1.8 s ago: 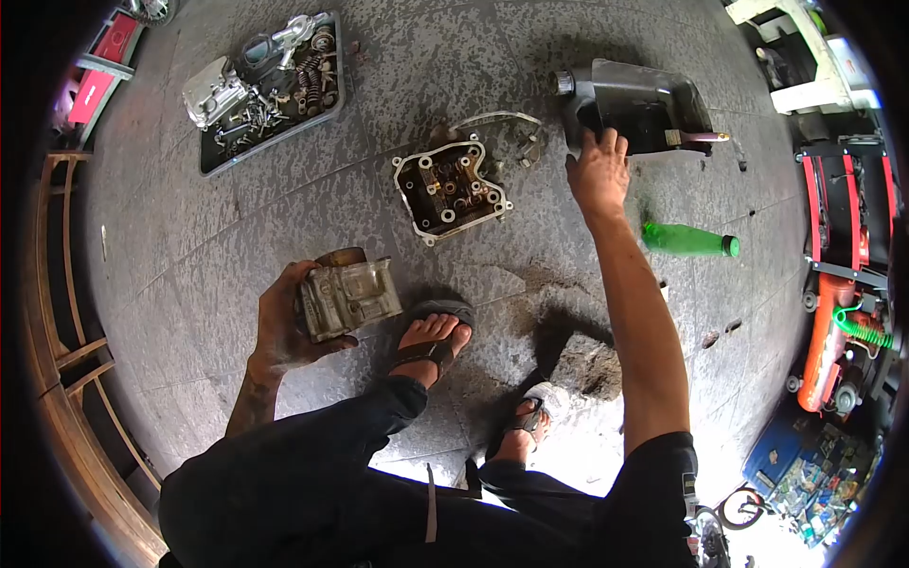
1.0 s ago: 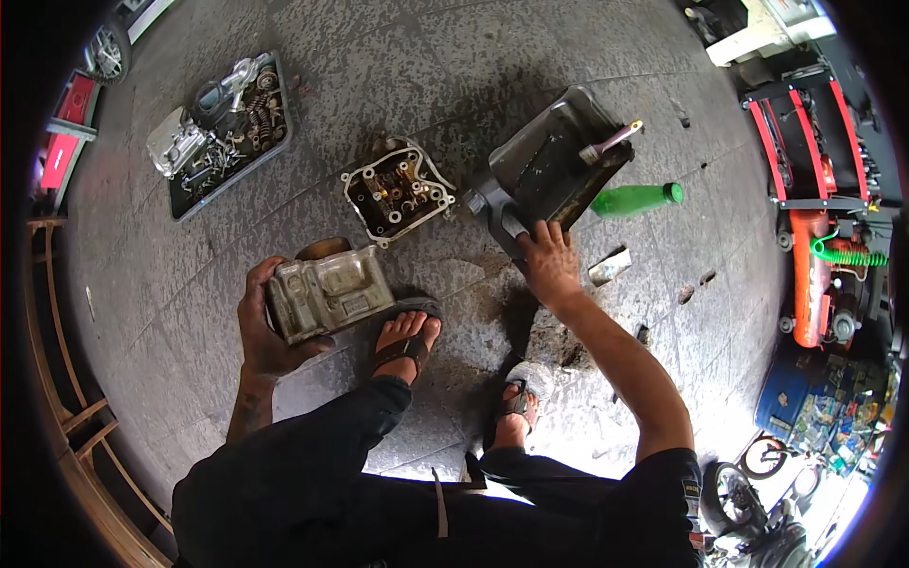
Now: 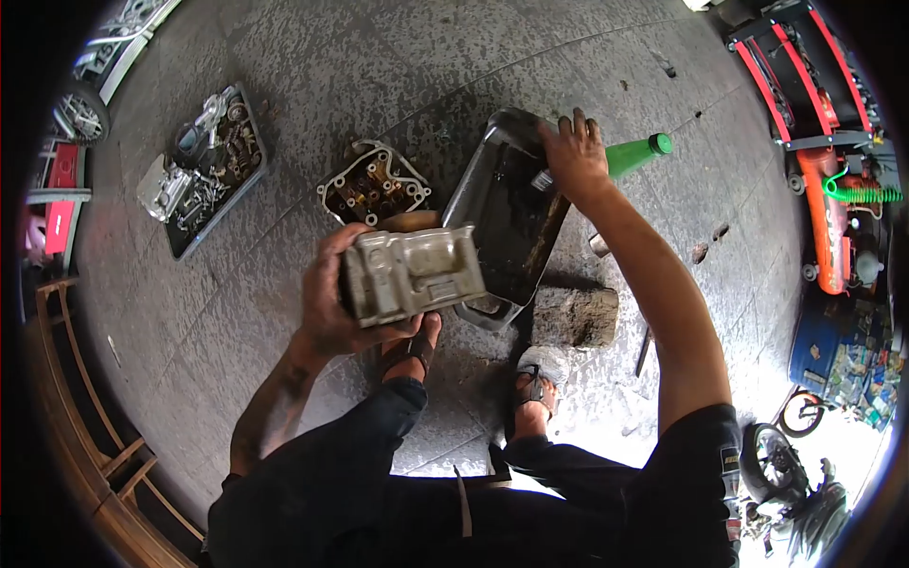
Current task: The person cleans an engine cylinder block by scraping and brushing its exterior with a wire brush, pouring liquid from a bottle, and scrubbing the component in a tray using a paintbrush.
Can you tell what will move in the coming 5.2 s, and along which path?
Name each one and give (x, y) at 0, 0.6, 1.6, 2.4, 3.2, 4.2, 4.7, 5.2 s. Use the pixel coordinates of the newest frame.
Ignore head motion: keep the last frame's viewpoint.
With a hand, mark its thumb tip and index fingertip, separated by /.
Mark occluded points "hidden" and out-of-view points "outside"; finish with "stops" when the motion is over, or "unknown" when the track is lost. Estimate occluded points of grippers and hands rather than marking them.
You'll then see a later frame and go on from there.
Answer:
metal engine cylinder block: (413, 271) (513, 215) (506, 234) (466, 211) (519, 213) (521, 234) stops
paintbrush: (548, 175) (571, 181) (550, 185) (529, 164) (592, 172) (576, 190) (584, 208) (584, 208)
left hand: (413, 347)/(360, 226) (524, 262)/(479, 185) (499, 266)/(474, 212) (460, 247)/(405, 195) (527, 250)/(480, 204) (514, 230)/(483, 208) (529, 177)/(525, 176) (556, 139)/(554, 121)
right hand: (557, 151)/(544, 116) (591, 186)/(590, 162) (542, 188)/(550, 175) (515, 164)/(520, 167) (581, 166)/(587, 166) (562, 187)/(572, 180) (640, 188)/(653, 181) (622, 235)/(635, 206)

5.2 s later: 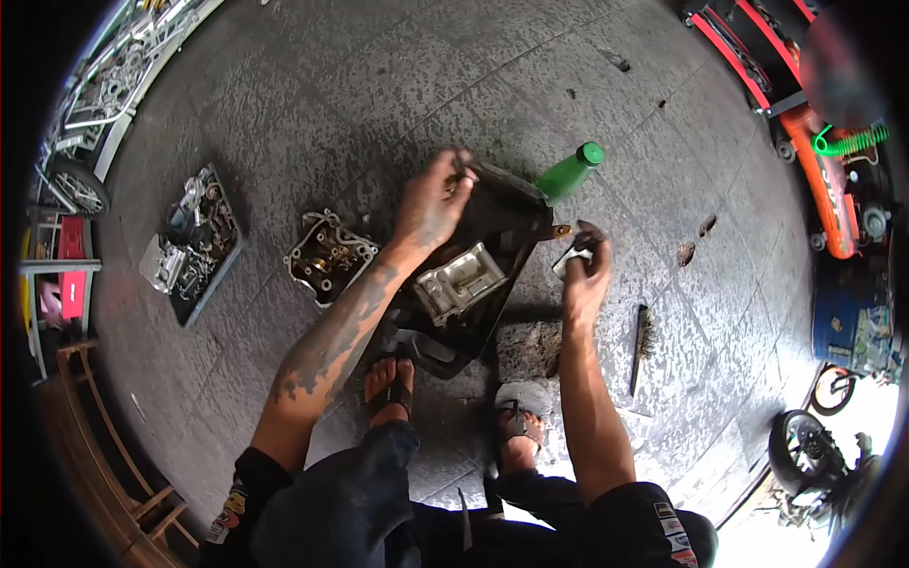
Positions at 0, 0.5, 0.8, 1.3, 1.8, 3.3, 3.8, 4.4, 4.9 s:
paintbrush: (534, 234) (535, 211) (539, 216) (529, 221) (527, 193) (522, 227) (501, 181) (506, 188) (545, 237)
thin black chain guide strip: (459, 170) (420, 190) (425, 196) (431, 193) hidden (445, 209) (435, 205) (427, 218) (434, 205)
left hand: (473, 179)/(469, 160) (429, 190)/(424, 189) (421, 184)/(417, 190) (431, 190)/(428, 190) (464, 216)/(465, 205) (443, 207)/(448, 202) (440, 207)/(443, 198) (431, 212)/(422, 197) (435, 207)/(435, 197)
right hand: (571, 261)/(582, 227) (553, 201)/(551, 205) (554, 203)/(552, 205) (542, 206)/(543, 208) (559, 175)/(557, 182) (516, 222)/(528, 223) (512, 166)/(525, 171) (500, 182)/(514, 184) (554, 204)/(569, 207)

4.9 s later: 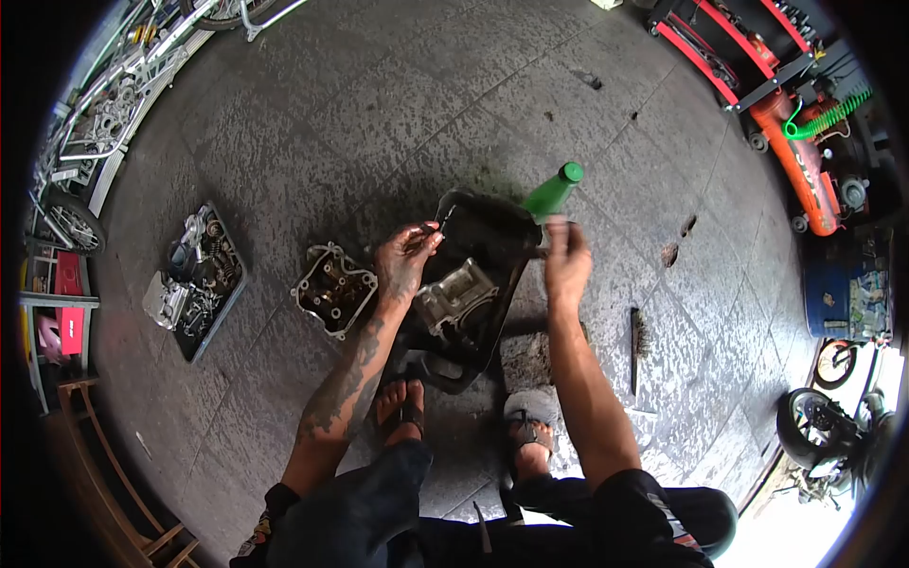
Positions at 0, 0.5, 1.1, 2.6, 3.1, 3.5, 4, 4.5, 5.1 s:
paintbrush: (537, 253) (496, 259) stops
green plastic bottle: (551, 192) (562, 192) (630, 327) (554, 356) (550, 354) (527, 355) (521, 359) (526, 378) (566, 366)
thin black chain guide strip: (433, 231) (448, 227) (471, 221) (469, 238) (470, 249) (465, 246) stops
left hand: (435, 233)/(434, 225) (417, 222)/(410, 201) (457, 208)/(449, 191) (450, 202)/(457, 193) (437, 197)/(437, 190) (442, 198)/(433, 200) (437, 197)/(421, 206) (433, 194)/(418, 204) (425, 195)/(414, 203)
right hand: (543, 222)/(556, 223) (539, 223)/(564, 194) (650, 277)/(654, 221) (650, 243)/(648, 199) (645, 249)/(637, 212) (645, 237)/(637, 188) (641, 243)/(636, 196) (642, 253)/(639, 212) (651, 270)/(645, 238)

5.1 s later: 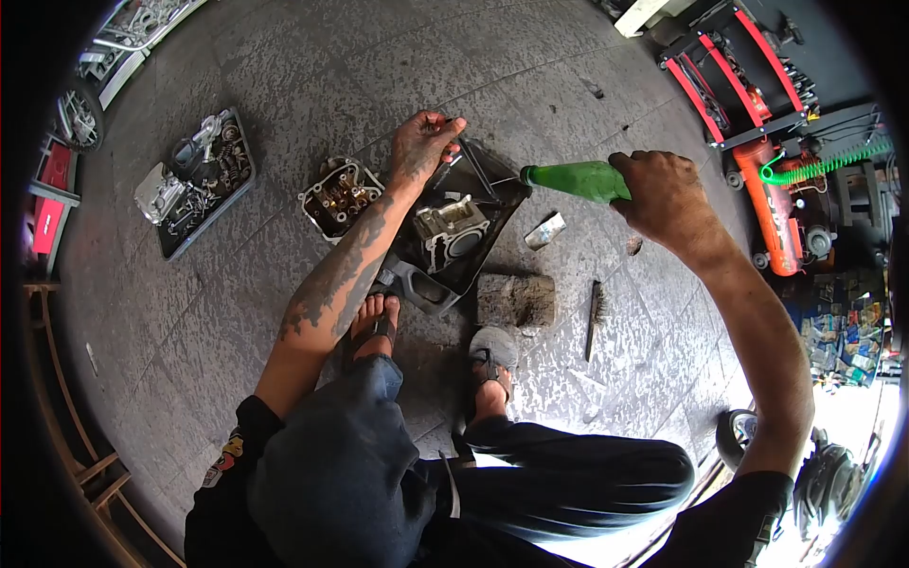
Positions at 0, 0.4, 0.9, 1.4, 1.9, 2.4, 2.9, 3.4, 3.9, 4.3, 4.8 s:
green plastic bottle: (582, 179) (583, 166) (586, 190) (573, 150) (574, 140) (577, 161) (571, 192) (587, 216) (626, 241) (629, 219) (621, 188)
thin black chain guide strip: (477, 168) (480, 165) (479, 169) (471, 168) (467, 168) (473, 166) (474, 162) (479, 169) (419, 166) (245, 196) (180, 219)
left hand: (462, 121)/(451, 125) (461, 120)/(450, 123) (454, 123)/(446, 124) (460, 133)/(455, 128) (470, 139)/(469, 132) (469, 138)/(470, 133) (458, 131)/(465, 128) (461, 142)/(461, 137) (389, 137)/(391, 133) (209, 218)/(212, 218) (153, 229)/(155, 230)
right hand: (625, 196)/(623, 174) (627, 184)/(626, 161) (622, 211)/(625, 188) (619, 173)/(622, 144) (621, 162)/(623, 132) (618, 188)/(622, 159) (597, 225)/(606, 190) (578, 248)/(600, 238) (613, 261)/(613, 255) (600, 249)/(619, 235) (585, 223)/(608, 206)

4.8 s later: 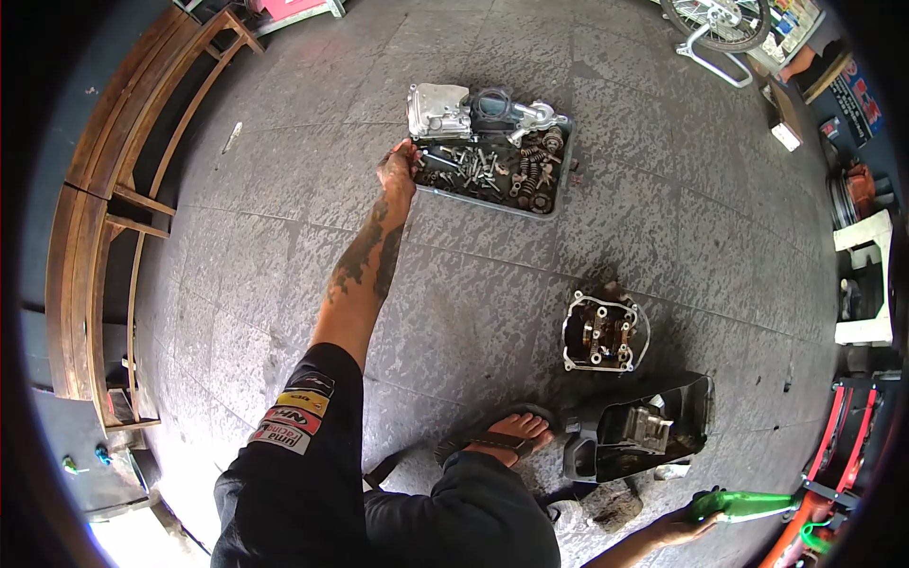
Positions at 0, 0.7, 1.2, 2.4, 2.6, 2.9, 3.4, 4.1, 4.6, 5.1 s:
paintbrush: (672, 425) (672, 425) (672, 425) (672, 425) (672, 425) (664, 416) (696, 430) (702, 444) (677, 439) (682, 444)
green plastic bottle: (741, 506) (742, 501) (721, 516) (725, 458) stops
left hand: (409, 138)/(409, 141) (412, 153)/(415, 151) (523, 313)/(526, 296) (623, 449)/(658, 409) (626, 454)/(654, 418) (622, 451)/(653, 422) (616, 447)/(651, 415) (616, 447)/(644, 408) stops
right hand: (703, 507)/(725, 511) (720, 508)/(726, 496) (705, 507)/(714, 515) (697, 488)/(710, 493) (703, 468)/(711, 460) (670, 430)/(673, 418) (699, 437)/(701, 427) (694, 437)/(700, 430) (670, 433)/(677, 422) (675, 436)/(683, 426)

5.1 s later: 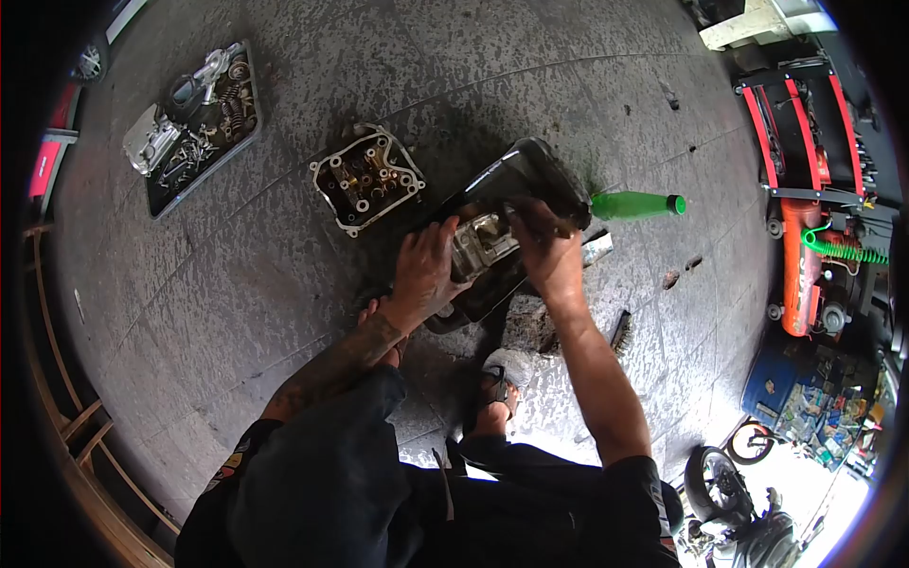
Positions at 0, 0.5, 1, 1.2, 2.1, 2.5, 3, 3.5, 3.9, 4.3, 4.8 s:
paintbrush: (534, 223) (519, 217) (550, 208) (553, 209) (527, 240) (511, 260) (557, 241) (530, 221) (524, 215) (520, 209) (539, 190)
right hand: (515, 219)/(517, 203) (510, 220)/(509, 212) (523, 209)/(523, 193) (530, 209)/(532, 198) (502, 252)/(505, 237) (492, 253)/(487, 239) (540, 241)/(538, 234) (507, 219)/(506, 209) (513, 225)/(518, 214) (510, 228)/(517, 219) (514, 204)/(525, 194)

